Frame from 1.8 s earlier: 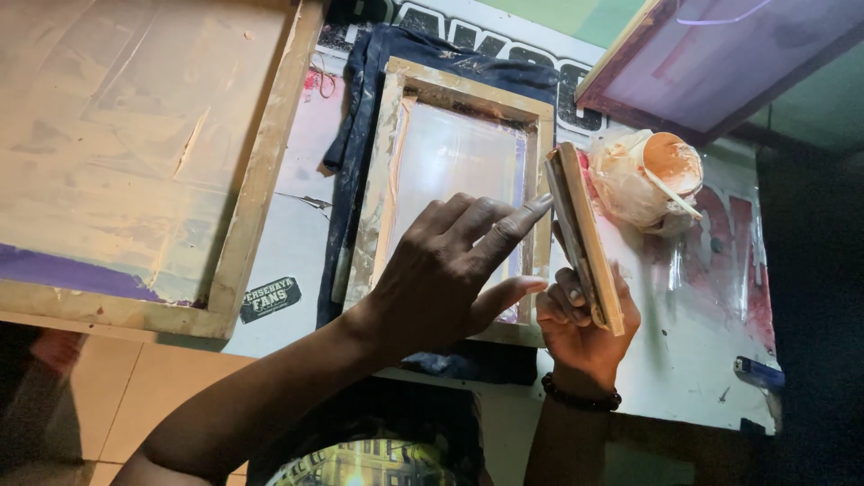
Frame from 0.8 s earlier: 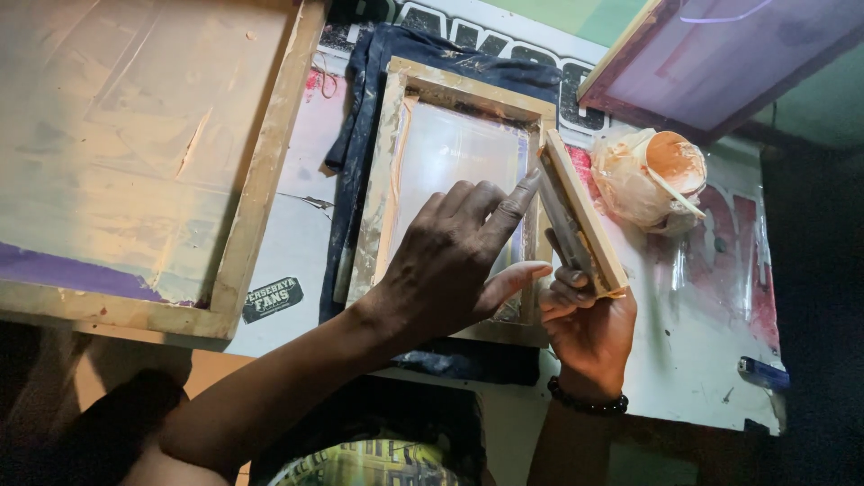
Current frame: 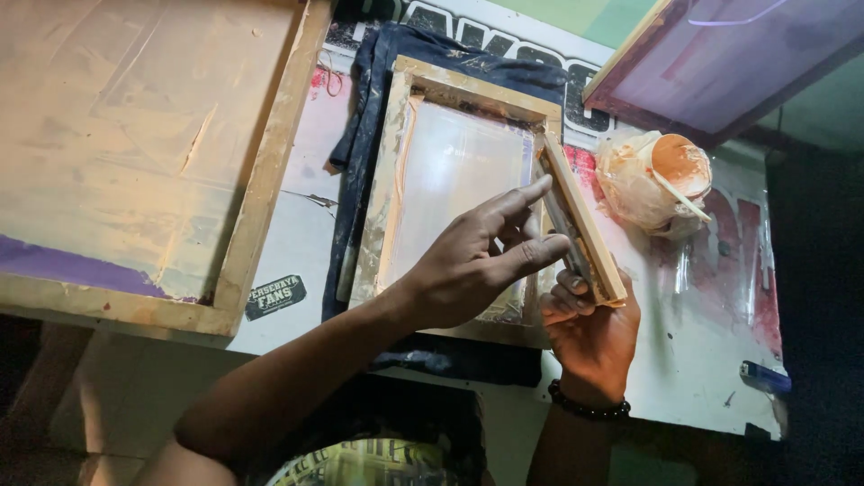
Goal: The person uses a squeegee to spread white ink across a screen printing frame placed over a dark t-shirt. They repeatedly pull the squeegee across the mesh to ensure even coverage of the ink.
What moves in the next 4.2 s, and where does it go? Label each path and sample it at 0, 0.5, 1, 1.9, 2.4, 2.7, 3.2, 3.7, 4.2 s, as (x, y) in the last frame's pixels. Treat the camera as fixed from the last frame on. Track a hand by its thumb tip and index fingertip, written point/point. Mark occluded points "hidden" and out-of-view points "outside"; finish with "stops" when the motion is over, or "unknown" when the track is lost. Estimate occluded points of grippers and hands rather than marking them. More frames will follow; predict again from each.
wooden squeegee with dark taped handle: (582, 223) (577, 222) (575, 223) (609, 227) (604, 231) (602, 236) (597, 239) (570, 182) (500, 144)
left hand: (560, 246)/(554, 173) (554, 237)/(563, 186) (531, 227)/(561, 207) (371, 115)/(404, 85) (368, 140)/(394, 120) (357, 144)/(393, 123) (362, 148)/(399, 143) (398, 132)/(403, 125) (461, 160)/(489, 98)
right hand: (609, 261)/(586, 272) (612, 262)/(583, 273) (608, 260)/(566, 247) (636, 257)/(592, 234) (632, 261)/(587, 236) (632, 265)/(590, 242) (630, 266)/(615, 285) (603, 213)/(596, 177) (537, 169)/(531, 152)

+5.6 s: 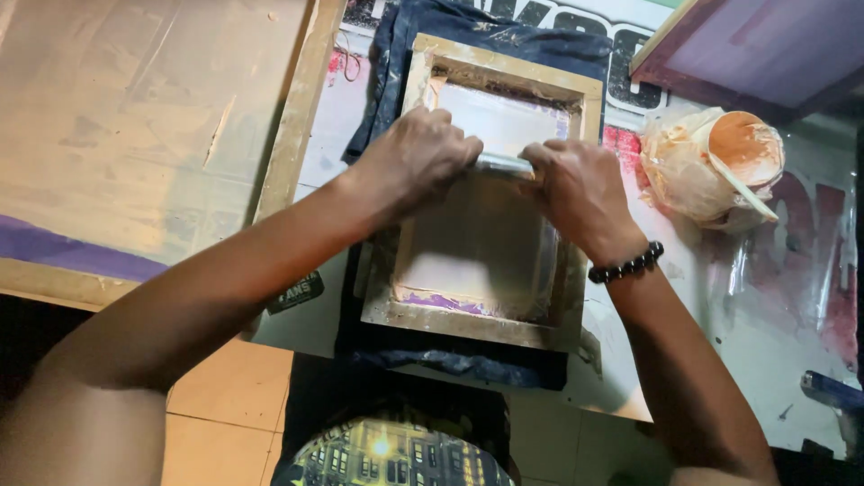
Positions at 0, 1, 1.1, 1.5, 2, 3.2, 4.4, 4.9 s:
wooden squeegee with dark taped handle: (502, 166) (517, 105) (515, 106) (511, 95) (603, 74) (638, 156) (633, 158) (627, 157)
left hand: (448, 168)/(452, 159) (443, 89)/(472, 92) (446, 97)/(475, 90) (468, 99)/(487, 40) (403, 137)/(424, 62) (483, 144)/(494, 132) (481, 152)/(477, 140) (459, 89)/(489, 91)
right hand: (520, 183)/(530, 171) (550, 130)/(549, 111) (530, 133)/(542, 108) (525, 124)/(561, 111) (587, 114)/(607, 119) (630, 182)/(637, 192) (630, 180)/(633, 169) (625, 179)/(629, 160)

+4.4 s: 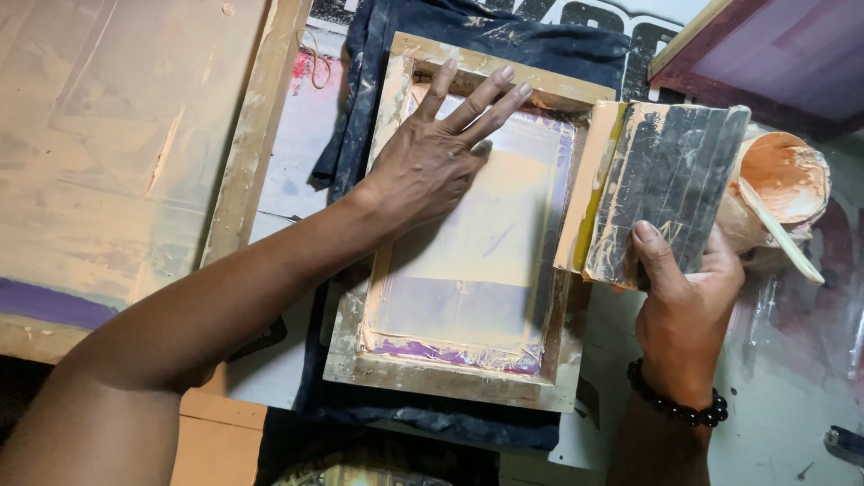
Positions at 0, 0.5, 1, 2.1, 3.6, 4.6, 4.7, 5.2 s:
wooden squeegee with dark taped handle: (649, 196) (642, 195) (634, 192) (630, 201) (485, 186) (477, 290) (483, 297) (482, 102)
left hand: (470, 172)/(467, 156) (443, 101)/(478, 104) (435, 152)/(475, 123) (379, 72)/(393, 67) (437, 186)/(437, 190) (429, 290)/(426, 286) (435, 296)/(431, 293) (419, 92)/(449, 85)
right hand: (645, 224)/(649, 208) (638, 225)/(644, 198) (632, 223)/(638, 199) (630, 230)/(636, 206) (520, 200)/(510, 180) (501, 307)/(510, 294) (508, 314)/(510, 291) (491, 129)/(527, 113)

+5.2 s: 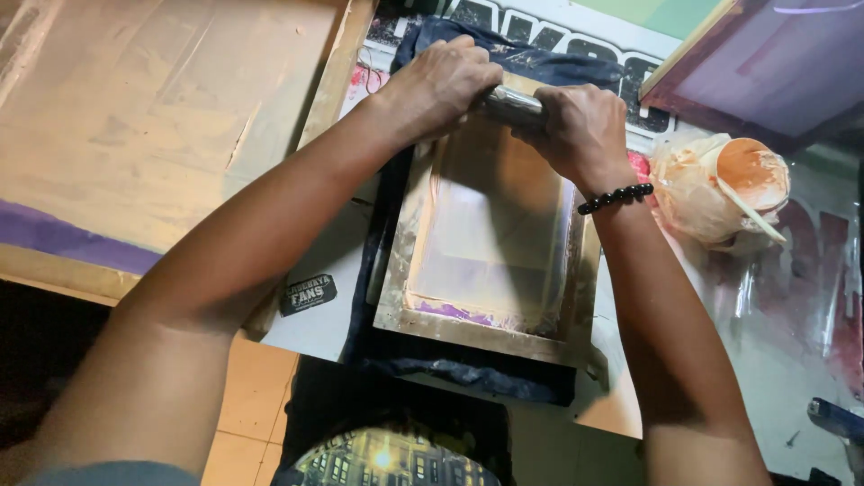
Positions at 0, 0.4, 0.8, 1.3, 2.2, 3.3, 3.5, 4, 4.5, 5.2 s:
wooden squeegee with dark taped handle: (510, 107) (497, 202) (524, 180) (532, 133) (534, 185) (527, 167) (503, 210) (529, 116) (516, 285) (502, 160)
left hand: (460, 97)/(485, 91) (462, 203)/(458, 192) (492, 163)/(487, 170) (480, 111)/(501, 125) (482, 173)/(496, 175) (477, 146)/(488, 155) (455, 202)/(471, 206) (478, 94)/(492, 100) (462, 269)/(464, 266) (460, 158)/(462, 145)
right hand: (515, 131)/(545, 118) (519, 227)/(527, 214) (528, 191)/(542, 187) (571, 156)/(553, 130) (535, 207)/(559, 195) (542, 181)/(551, 168) (527, 228)/(527, 215) (529, 147)/(557, 127) (541, 310)/(548, 290) (518, 183)/(535, 174)

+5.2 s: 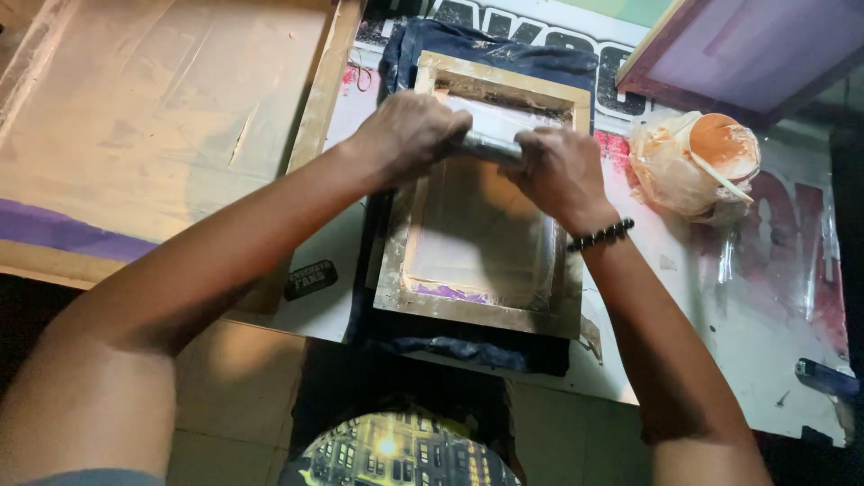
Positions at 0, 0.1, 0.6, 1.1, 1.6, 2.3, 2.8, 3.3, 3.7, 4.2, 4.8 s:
wooden squeegee with dark taped handle: (490, 146) (484, 192) (505, 147) (520, 106) (505, 201) (488, 108) (478, 257) (496, 175) (522, 113) (505, 213) (491, 105)
left hand: (450, 146)/(452, 133) (440, 191)/(444, 179) (477, 134)/(464, 142) (470, 86)/(485, 85) (465, 190)/(458, 190) (437, 103)/(452, 91) (435, 246)/(428, 248) (461, 161)/(458, 172) (474, 98)/(478, 100) (448, 199)/(451, 203) (450, 104)/(462, 81)
right hand: (506, 167)/(521, 158) (508, 211)/(516, 201) (538, 157)/(530, 150) (548, 130)/(568, 121) (516, 213)/(543, 220) (503, 127)/(526, 117) (503, 259)/(507, 252) (536, 195)/(530, 179) (560, 134)/(573, 128) (509, 224)/(543, 224) (514, 133)/(527, 115)

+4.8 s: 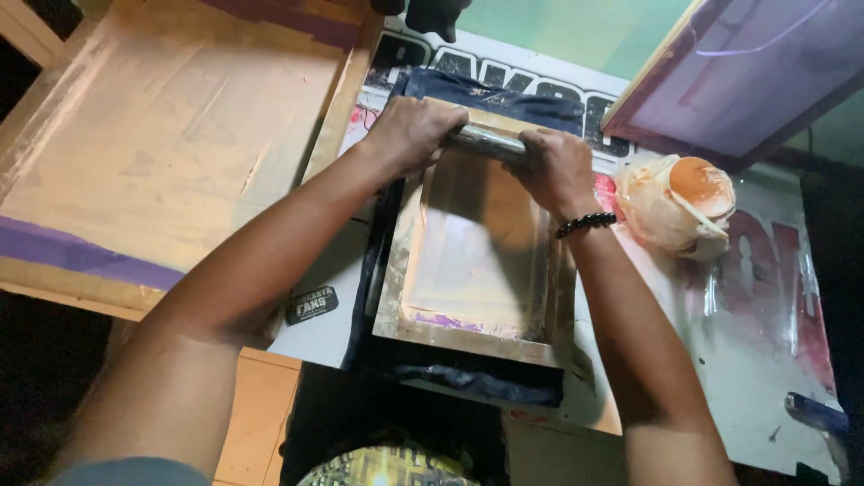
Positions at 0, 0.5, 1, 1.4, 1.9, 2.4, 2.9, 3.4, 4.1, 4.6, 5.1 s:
wooden squeegee with dark taped handle: (487, 142) (472, 296) (489, 219) (510, 149) (500, 206) (505, 159) (480, 233) (507, 202) (521, 178) (503, 229) (496, 149)
left hand: (450, 140)/(461, 120) (421, 289)/(429, 284) (439, 207)/(445, 220) (453, 141)/(468, 134) (447, 195)/(457, 191) (450, 154)/(464, 147) (438, 227)/(425, 225) (454, 189)/(453, 196) (451, 168)/(473, 161) (440, 220)/(454, 207) (441, 147)/(450, 136)
right hand: (509, 168)/(521, 152) (501, 308)/(510, 295) (529, 246)/(521, 223) (546, 175)/(553, 164) (520, 227)/(540, 222) (521, 178)/(534, 164) (507, 246)/(509, 241) (545, 213)/(533, 193) (564, 209)/(553, 190) (523, 247)/(538, 245) (525, 164)/(529, 160)

